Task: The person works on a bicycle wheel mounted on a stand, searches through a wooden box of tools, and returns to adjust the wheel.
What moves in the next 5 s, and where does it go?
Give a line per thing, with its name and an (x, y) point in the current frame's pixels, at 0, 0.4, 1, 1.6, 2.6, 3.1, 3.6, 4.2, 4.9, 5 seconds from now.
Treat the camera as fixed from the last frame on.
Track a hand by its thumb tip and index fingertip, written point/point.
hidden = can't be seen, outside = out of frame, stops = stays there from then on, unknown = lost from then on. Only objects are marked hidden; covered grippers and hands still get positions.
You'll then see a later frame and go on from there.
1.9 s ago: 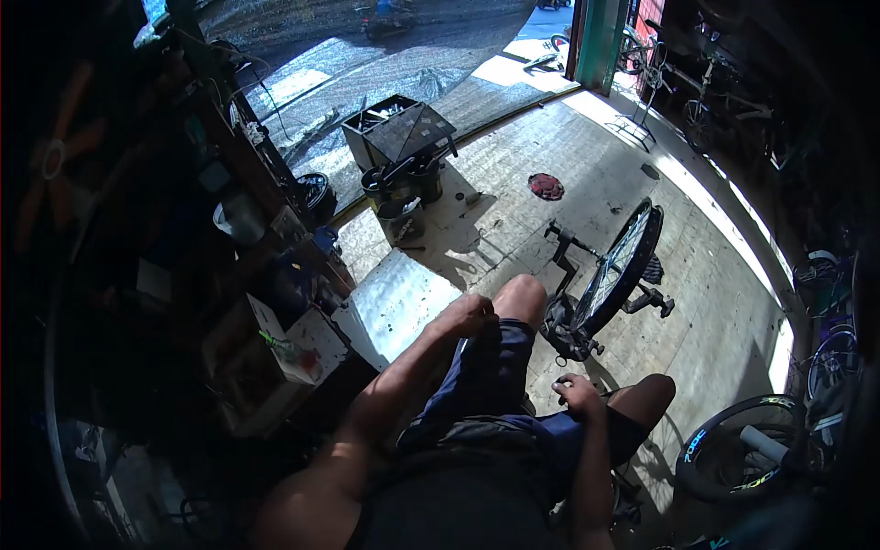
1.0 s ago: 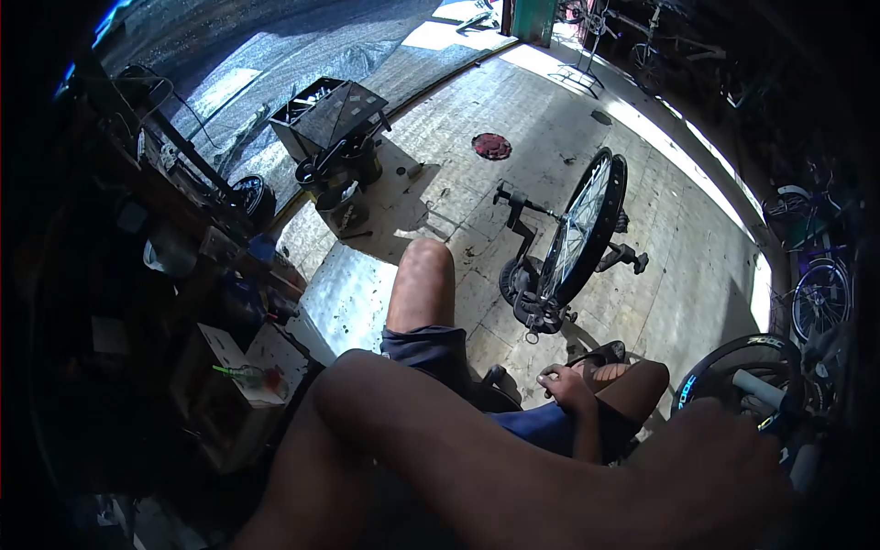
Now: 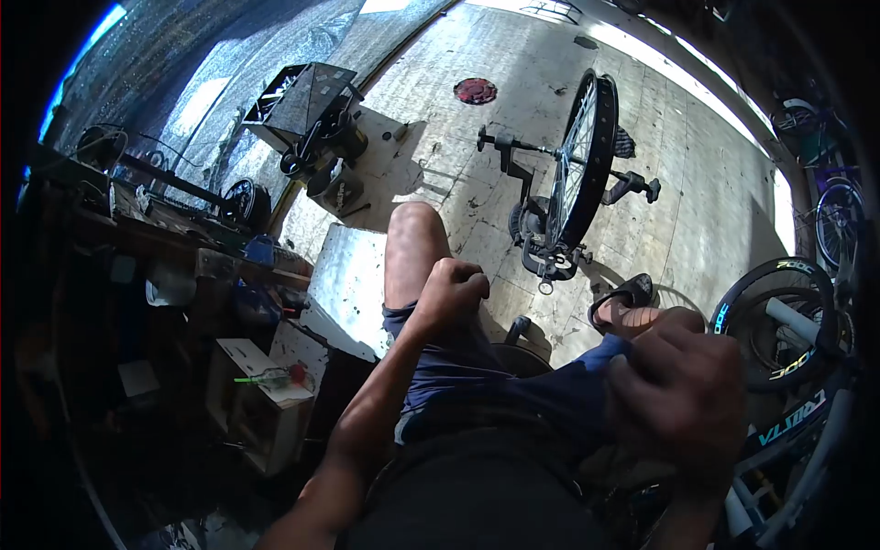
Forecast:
left hand: (482, 281)/(482, 298) (493, 265)/(497, 284) (499, 286)/(495, 296) (534, 272)/(533, 271) (546, 292)/(554, 295) (530, 263)/(538, 266) (531, 263)/(537, 266) (534, 271)/(535, 275) (535, 278)/(536, 271) (536, 292)/(540, 275)
right hand: (621, 380)/(628, 371) (489, 454)/(499, 450) (593, 330)/(595, 325) (585, 328)/(583, 325) (557, 370)/(555, 333) outside outside outside (578, 448)/(572, 408) (586, 366)/(585, 330)

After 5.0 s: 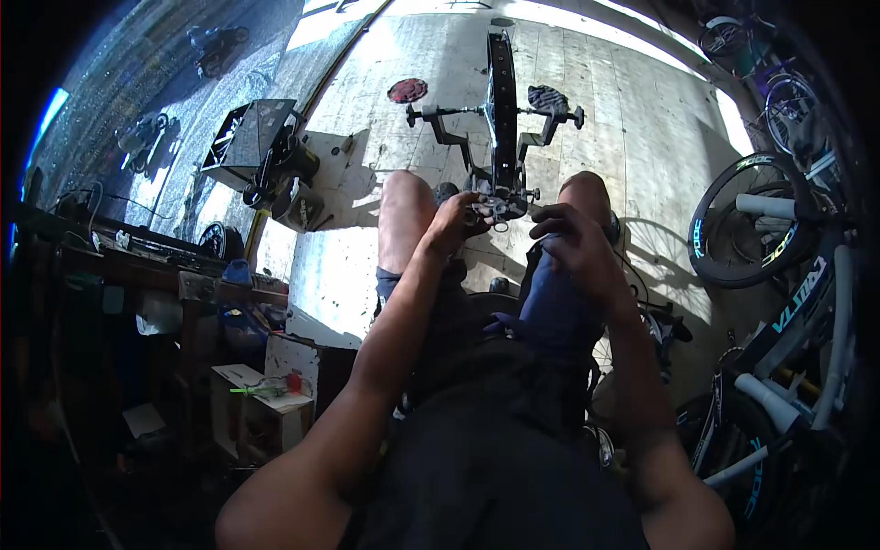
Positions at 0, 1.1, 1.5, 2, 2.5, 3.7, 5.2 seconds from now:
left hand: (487, 224)/(487, 208) (495, 177)/(499, 167) (490, 158)/(488, 139) (495, 166)/(490, 143) (464, 117)/(469, 119) (485, 112)/(483, 126) (494, 105)/(498, 123)
right hand: (543, 254)/(530, 223) (546, 185)/(545, 184) (540, 183)/(538, 181) (538, 185)/(536, 183) (547, 129)/(545, 132) (550, 150)/(537, 145) (540, 140)/(533, 142)

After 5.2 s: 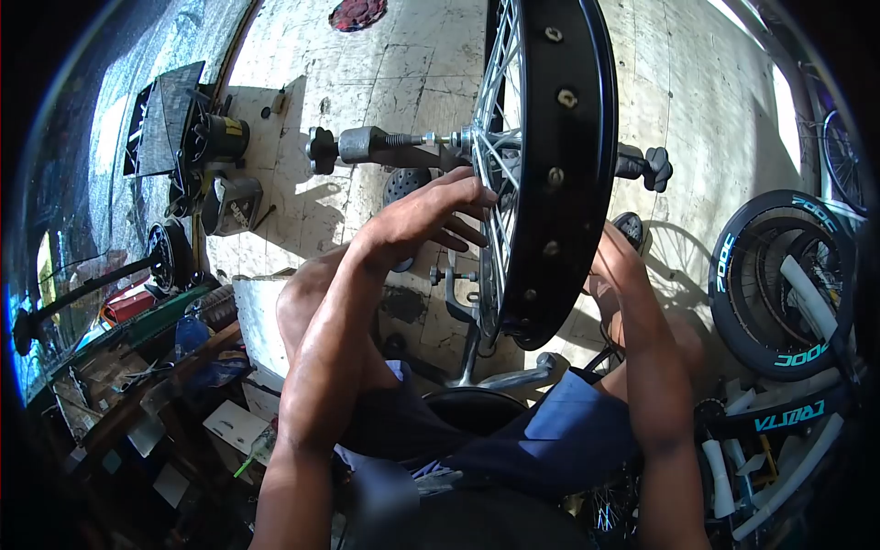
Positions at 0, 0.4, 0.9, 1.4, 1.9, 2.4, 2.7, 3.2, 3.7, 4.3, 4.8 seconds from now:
left hand: (494, 197)/(499, 190) (442, 230)/(444, 216) (433, 275)/(434, 263) (427, 282)/(427, 270) (430, 278)/(428, 267) (432, 283)/(431, 269) (429, 282)/(430, 267) (429, 282)/(433, 268) (430, 282)/(432, 267) (429, 284)/(434, 262) (461, 240)/(461, 213)
right hand: (578, 224)/(562, 221) (571, 245)/(562, 241) (572, 253)/(572, 257) (566, 260)/(575, 271) (568, 265)/(583, 282) (564, 269)/(571, 286) (574, 280)/(569, 278) (558, 282)/(561, 274) (555, 276)/(556, 273) (554, 272)/(552, 271) (560, 265)/(556, 265)

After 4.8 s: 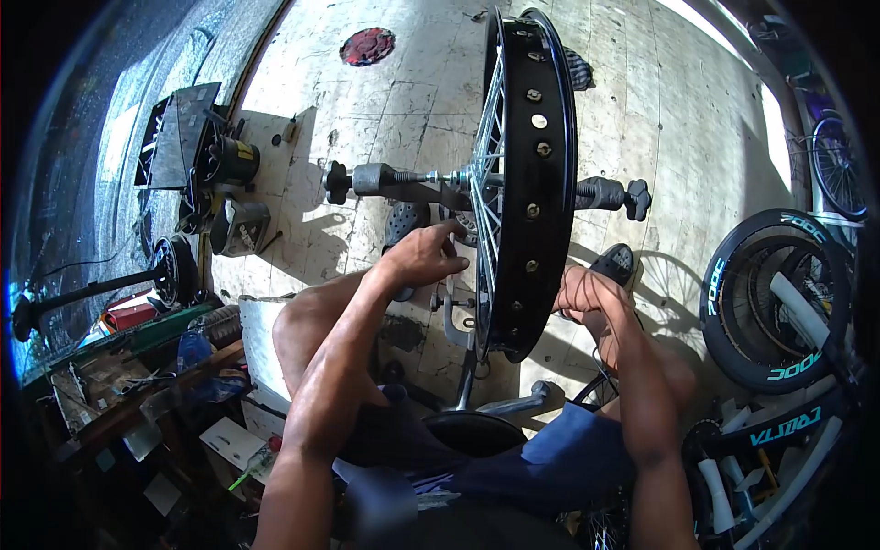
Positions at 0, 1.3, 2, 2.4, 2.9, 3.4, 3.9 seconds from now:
left hand: (459, 270)/(459, 245) (486, 205)/(469, 242) (430, 310)/(422, 312) (434, 299)/(431, 295) (435, 304)/(437, 295) (431, 304)/(436, 289) unknown
right hand: (550, 293)/(547, 293) (594, 293)/(571, 251) (538, 306)/(539, 297) (544, 308)/(541, 298) (544, 307)/(539, 295) (522, 298)/(513, 272) (548, 261)/(530, 254)

